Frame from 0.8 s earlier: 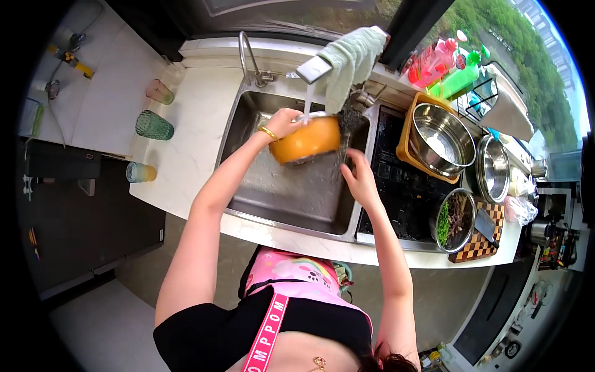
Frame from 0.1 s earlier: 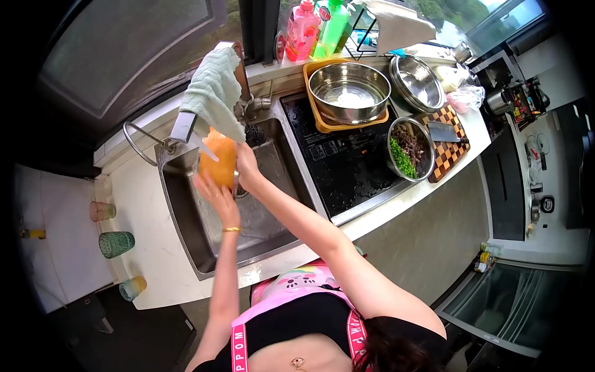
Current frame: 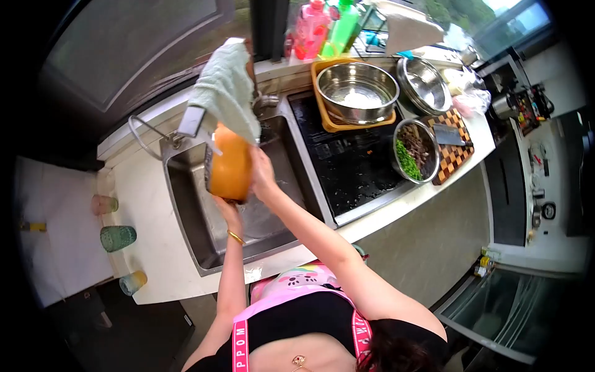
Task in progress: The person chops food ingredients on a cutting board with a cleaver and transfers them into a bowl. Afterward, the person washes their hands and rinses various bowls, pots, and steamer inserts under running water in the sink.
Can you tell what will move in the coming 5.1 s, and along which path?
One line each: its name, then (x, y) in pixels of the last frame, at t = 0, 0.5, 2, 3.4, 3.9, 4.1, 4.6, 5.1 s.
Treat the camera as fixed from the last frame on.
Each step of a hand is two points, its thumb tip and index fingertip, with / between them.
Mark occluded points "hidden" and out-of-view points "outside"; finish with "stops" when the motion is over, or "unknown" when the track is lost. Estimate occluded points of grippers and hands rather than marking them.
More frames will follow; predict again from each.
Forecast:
orange steel mixing bowl: (229, 166) (243, 184) (230, 181) (238, 182) (232, 210) (238, 215) (308, 180) (282, 177)
left hand: (218, 190)/(219, 179) (231, 149)/(227, 137) (230, 209)/(239, 208) (237, 218)/(240, 217) (204, 240)/(182, 233) (200, 244)/(179, 237) (241, 215)/(234, 209) (239, 224)/(251, 217)
right hand: (252, 145)/(241, 148) (236, 155)/(236, 166) (256, 189)/(256, 189) (273, 108)/(277, 99) (267, 172)/(253, 150) (277, 165)/(261, 144) (374, 139)/(382, 103) (327, 168)/(321, 170)

